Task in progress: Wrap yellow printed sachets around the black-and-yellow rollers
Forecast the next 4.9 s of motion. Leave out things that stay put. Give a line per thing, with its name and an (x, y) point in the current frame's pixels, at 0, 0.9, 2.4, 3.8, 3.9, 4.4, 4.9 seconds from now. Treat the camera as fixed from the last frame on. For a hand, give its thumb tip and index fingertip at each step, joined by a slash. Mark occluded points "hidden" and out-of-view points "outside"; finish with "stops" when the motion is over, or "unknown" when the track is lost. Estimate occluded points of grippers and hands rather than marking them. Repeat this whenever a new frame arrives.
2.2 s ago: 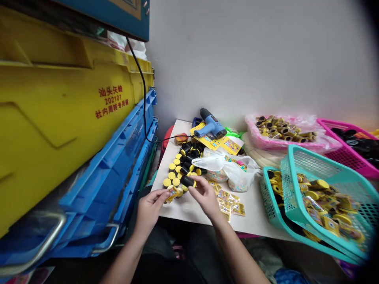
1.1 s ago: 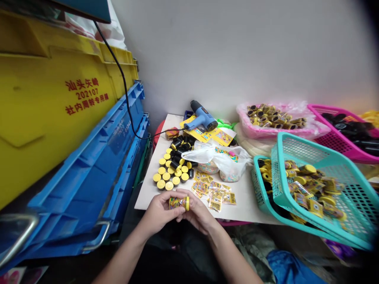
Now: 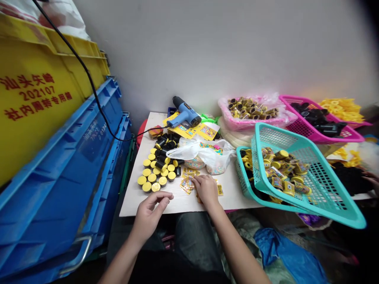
yellow printed sleeve: hidden (179, 193) (160, 195) hidden hidden hidden hidden
left hand: (167, 198)/(170, 197) (175, 190)/(169, 185) (155, 193)/(158, 189) (171, 196)/(174, 189) (171, 197)/(175, 194) (172, 198)/(173, 189) (175, 199)/(170, 185)
right hand: (194, 179)/(194, 181) (182, 198)/(184, 175) (174, 194)/(171, 191) (257, 167)/(269, 158) (222, 171)/(224, 171) (191, 187)/(193, 188) (179, 194)/(179, 185)

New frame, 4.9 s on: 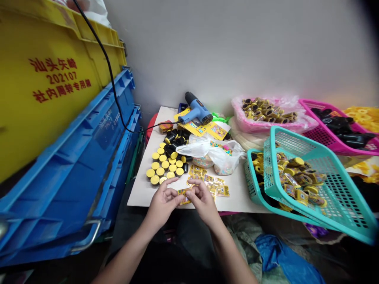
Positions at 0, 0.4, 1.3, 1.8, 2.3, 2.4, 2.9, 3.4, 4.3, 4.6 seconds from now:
yellow printed sleeve: (184, 196) (169, 187) (171, 196) (176, 199) hidden hidden hidden hidden hidden hidden
yellow printed sleeve: hidden hidden hidden hidden hidden hidden hidden (181, 202) (168, 195) (170, 198)
left hand: (184, 195)/(179, 181) (165, 186)/(165, 185) (178, 198)/(178, 190) (186, 203)/(184, 194) (182, 192)/(185, 190) (185, 194)/(186, 192) (184, 192)/(184, 188) (184, 201)/(178, 181) (165, 194)/(167, 189) (166, 198)/(170, 192)
right hand: (188, 191)/(188, 182) (179, 176)/(178, 166) (185, 199)/(183, 190) (185, 202)/(179, 187) (261, 175)/(263, 166) (216, 176)/(215, 180) (202, 187)/(200, 188) (183, 193)/(182, 184) (188, 186)/(184, 188) (183, 191)/(182, 195)

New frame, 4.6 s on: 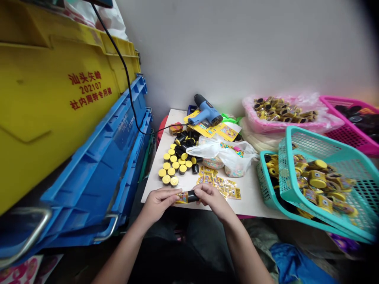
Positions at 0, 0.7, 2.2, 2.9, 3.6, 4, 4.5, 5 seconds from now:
black roller with yellow cap: hidden hidden hidden hidden (187, 189) (196, 188) (192, 191) (189, 198)
yellow printed sleeve: hidden hidden (199, 198) (176, 190) (175, 189) (181, 190) (181, 190) (180, 193)
left hand: (178, 197)/(182, 191) (190, 205)/(190, 196) (199, 192)/(196, 185) (174, 188)/(174, 185) (172, 187)/(174, 185) (175, 188)/(177, 186) stops
right hand: (195, 191)/(194, 195) (199, 191)/(182, 187) (209, 202)/(202, 196) (186, 185)/(183, 187) (191, 190)/(191, 186) (203, 184)/(198, 184) (198, 186)/(195, 189) (194, 199)/(193, 193)

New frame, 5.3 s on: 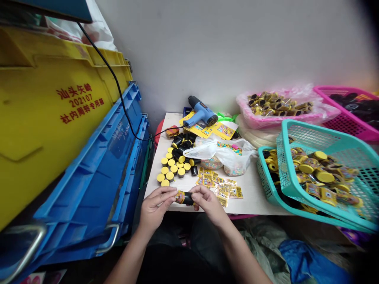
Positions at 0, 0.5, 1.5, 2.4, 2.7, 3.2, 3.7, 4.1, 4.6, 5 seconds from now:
black roller with yellow cap: (189, 199) (180, 202) hidden hidden hidden hidden hidden hidden hidden hidden
yellow printed sleeve: (180, 197) (174, 203) hidden hidden hidden hidden hidden hidden hidden hidden
black roller with yellow cap: hidden hidden hidden hidden hidden hidden (193, 183) (196, 188) (191, 194) (187, 198)
yellow printed sleeve: hidden hidden hidden (193, 188) (187, 196) (168, 190) (174, 191) (179, 193) (181, 196) (174, 198)
left hand: (173, 197)/(177, 192) (181, 206)/(185, 197) (184, 198)/(187, 194) (190, 191)/(184, 185) (189, 200)/(178, 183) (167, 192)/(166, 184) (173, 190)/(173, 185) (176, 190)/(178, 187) (178, 195)/(182, 191) (179, 198)/(181, 191)
right hand: (192, 195)/(191, 196) (187, 200)/(183, 196) (274, 168)/(290, 155) (201, 189)/(197, 196) (191, 195)/(194, 205) (179, 179)/(179, 171) (195, 182)/(194, 178) (203, 186)/(198, 184) (196, 189)/(193, 189) (192, 193)/(190, 192)

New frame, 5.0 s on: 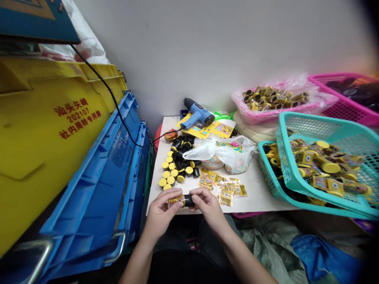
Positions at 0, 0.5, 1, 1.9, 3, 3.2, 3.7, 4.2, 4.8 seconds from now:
black roller with yellow cap: (188, 200) (187, 204) (188, 209) hidden hidden hidden hidden hidden hidden
yellow printed sleeve: (176, 202) (177, 207) (183, 211) hidden hidden hidden hidden hidden hidden
yellow printed sleeve: hidden hidden hidden hidden (198, 195) (196, 198) (187, 205) (170, 201) (164, 200)
left hand: (181, 202)/(182, 194) (188, 211)/(185, 200) (193, 215)/(190, 205) (207, 222)/(214, 218) (194, 200)/(190, 194) (194, 203)/(188, 195) (186, 205)/(182, 192) (174, 202)/(172, 199) (165, 196)/(165, 194)
right hand: (193, 195)/(192, 195) (190, 205)/(186, 199) (195, 201)/(189, 188) unknown

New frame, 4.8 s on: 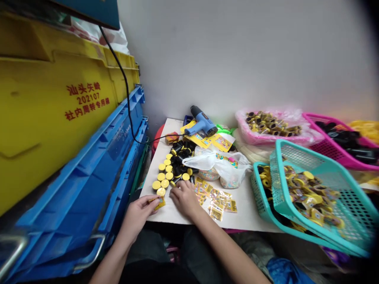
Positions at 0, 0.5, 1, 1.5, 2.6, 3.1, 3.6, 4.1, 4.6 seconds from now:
black roller with yellow cap: hidden hidden (188, 183) (183, 203) (189, 211) (194, 216) hidden hidden hidden
yellow printed sleeve: (159, 204) (165, 201) (166, 197) (172, 202) (181, 211) (189, 215) hidden hidden hidden
left hand: (161, 199)/(160, 198) (168, 199)/(168, 197) (164, 195)/(167, 193) (171, 200)/(176, 196) (187, 218)/(189, 206) (195, 223)/(198, 213) (189, 211)/(193, 211) (189, 209)/(190, 207) (191, 204)/(185, 191)
right hand: (173, 191)/(172, 191) (225, 166)/(222, 163) (188, 187)/(186, 178) (189, 199)/(186, 203) (198, 206)/(188, 201) (203, 210)/(187, 199) (271, 186)/(271, 177) (213, 187)/(208, 192) (197, 203)/(196, 210)

